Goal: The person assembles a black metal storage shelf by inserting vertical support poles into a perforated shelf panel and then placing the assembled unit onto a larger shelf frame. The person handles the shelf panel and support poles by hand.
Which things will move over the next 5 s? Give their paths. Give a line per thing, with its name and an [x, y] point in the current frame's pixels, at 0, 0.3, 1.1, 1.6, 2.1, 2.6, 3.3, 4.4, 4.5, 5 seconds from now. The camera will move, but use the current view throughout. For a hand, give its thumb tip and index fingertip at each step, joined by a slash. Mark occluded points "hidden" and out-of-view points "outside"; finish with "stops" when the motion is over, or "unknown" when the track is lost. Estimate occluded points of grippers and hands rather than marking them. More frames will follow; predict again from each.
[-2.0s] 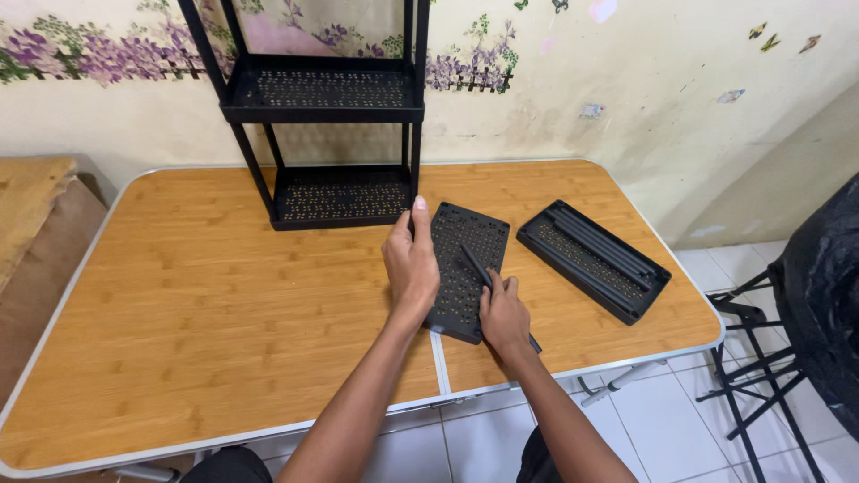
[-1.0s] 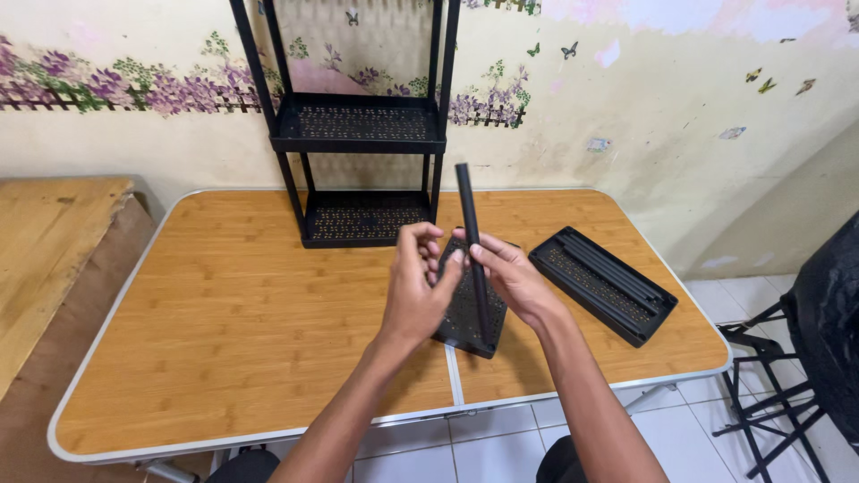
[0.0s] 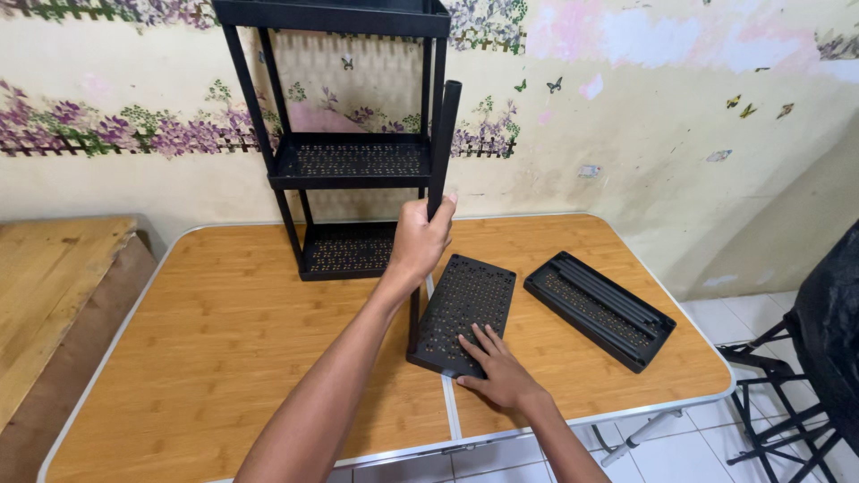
black perforated shelf panel: [464, 317] [464, 316] [454, 329] [449, 329] [451, 342] [466, 339] [483, 328] [485, 331] [483, 329] [480, 322]
black support pole: [440, 168] [445, 178] [366, 210] [358, 200] [346, 209] [370, 307] [398, 303] [420, 310] hidden hidden
black support pole: [415, 306] [417, 312] [381, 300] [422, 242] stops
left hand: [454, 195]/[444, 230] [464, 212]/[452, 243] [392, 255]/[380, 253] [389, 259]/[379, 248] [356, 242]/[360, 233] [396, 322]/[395, 313] [419, 322]/[407, 317] [426, 261]/[433, 295] stops
right hand: [458, 384]/[462, 339] [456, 384]/[460, 340] [413, 394]/[438, 345] [422, 389]/[436, 346] [450, 377]/[454, 349] [431, 374]/[449, 341] [456, 366]/[472, 339] [455, 365]/[473, 337] [458, 367]/[474, 340] [468, 365]/[478, 331]

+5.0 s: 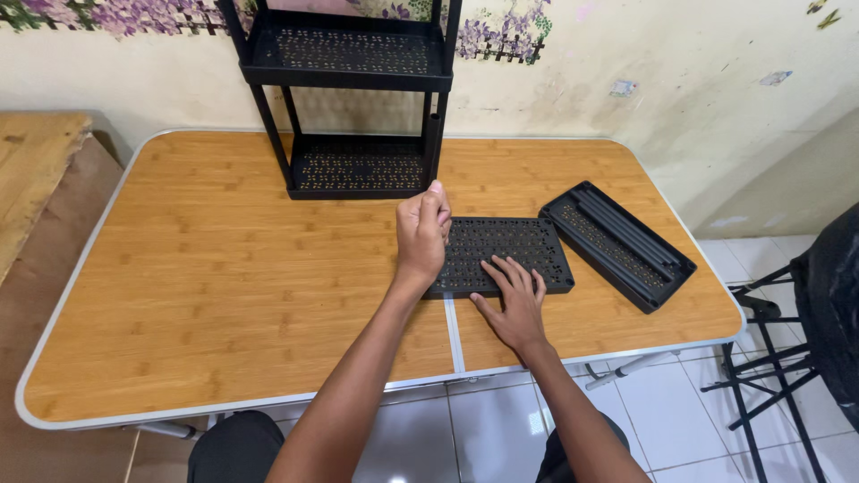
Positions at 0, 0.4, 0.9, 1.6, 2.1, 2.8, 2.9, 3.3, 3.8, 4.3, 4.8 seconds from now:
black support pole: hidden hidden hidden [443, 221] hidden hidden hidden [435, 233] [435, 235] [434, 236] hidden
left hand: [434, 181]/[437, 224] [429, 177]/[438, 206] [452, 176]/[454, 215] [453, 172]/[452, 187] [452, 175]/[456, 215] [447, 175]/[457, 209] [446, 176]/[457, 214] [442, 177]/[435, 217] [445, 179]/[456, 215] [439, 183]/[435, 227] [439, 180]/[455, 213]

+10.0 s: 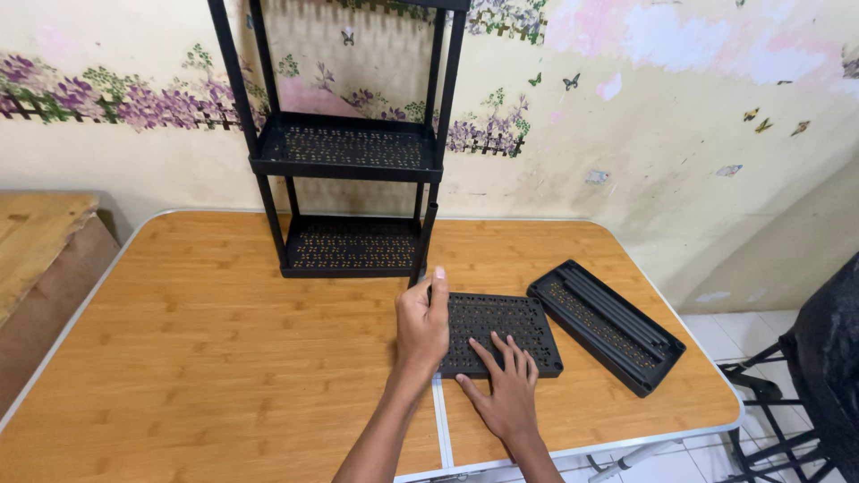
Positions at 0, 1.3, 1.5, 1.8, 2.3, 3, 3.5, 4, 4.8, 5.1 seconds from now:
black perforated shelf panel: [489, 335] [450, 340] [465, 347] [479, 362] [482, 367] [480, 369] [483, 365] [481, 359] [486, 339] [479, 331]
black support pole: [424, 321] [468, 365] [503, 369] [536, 390] [539, 396] [536, 397] [536, 394] [536, 387] [529, 357] [530, 347]
black support pole: [423, 247] [379, 312] [414, 327] [436, 358] [439, 364] [436, 366] [431, 365] [443, 353] [439, 326] [435, 319]
left hand: [439, 272]/[440, 314] [389, 267]/[346, 257] [437, 298]/[433, 296] [458, 316]/[453, 345] [461, 322]/[453, 357] [458, 325]/[452, 354] [445, 325]/[444, 349] [462, 314]/[461, 340] [445, 266]/[453, 298] [449, 266]/[445, 305]
right hand: [457, 378]/[472, 342] [460, 365]/[453, 362] [499, 355]/[491, 353] [537, 343]/[531, 382] [532, 357]/[543, 394] [526, 362]/[539, 401] [559, 334]/[548, 373] [559, 324]/[553, 363] [546, 294]/[537, 328] [544, 283]/[536, 314]

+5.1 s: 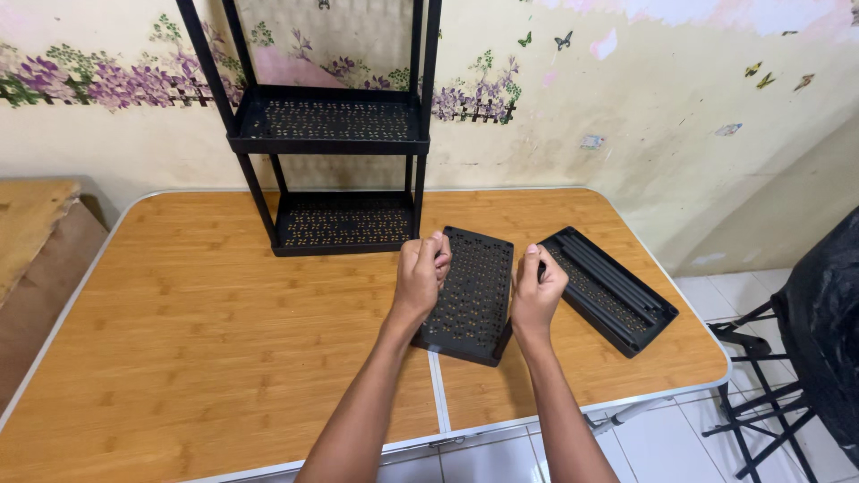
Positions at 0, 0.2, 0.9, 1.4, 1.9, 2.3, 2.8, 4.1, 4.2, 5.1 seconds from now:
black support pole: [519, 309] [520, 303] [519, 305] [521, 312] [523, 304] [522, 304] [515, 318] stops
right hand: [533, 246]/[525, 276] [539, 237]/[529, 267] [523, 250]/[533, 289] [543, 247]/[532, 281] [526, 245]/[549, 281] [548, 243]/[534, 269] [516, 244]/[531, 281] [529, 265]/[519, 296] stops

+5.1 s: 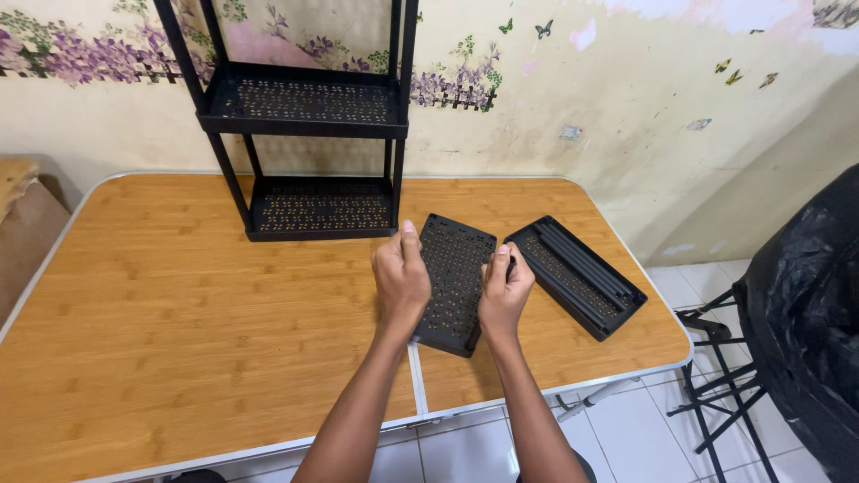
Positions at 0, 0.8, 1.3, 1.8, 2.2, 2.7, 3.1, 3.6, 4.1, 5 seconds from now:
black perforated shelf panel: [451, 283] [445, 284] [441, 285] [445, 288] [445, 291] [441, 290] [446, 292] [436, 297] [433, 293] [422, 289]
black support pole: [493, 303] [489, 304] [493, 307] [492, 314] [483, 314] [492, 309] [494, 311] [475, 314] [475, 311] [473, 304]
black support pole: [403, 278] [401, 272] [397, 276] [400, 277] [393, 280] [399, 278] [401, 281] [377, 282] stops
left hand: [405, 221]/[414, 261] [411, 219]/[411, 258] [414, 224]/[409, 262] [416, 222]/[411, 263] [405, 222]/[404, 260] [415, 225]/[416, 262] [415, 225]/[414, 262] [385, 221]/[384, 261] [381, 221]/[383, 261] [384, 215]/[395, 240]
right hand: [503, 246]/[496, 274] [493, 252]/[489, 273] [495, 255]/[506, 282] [487, 274]/[504, 295] [513, 254]/[498, 276] [527, 241]/[517, 280] [529, 251]/[512, 284] [483, 247]/[490, 288] [492, 241]/[481, 273] [503, 235]/[493, 269]

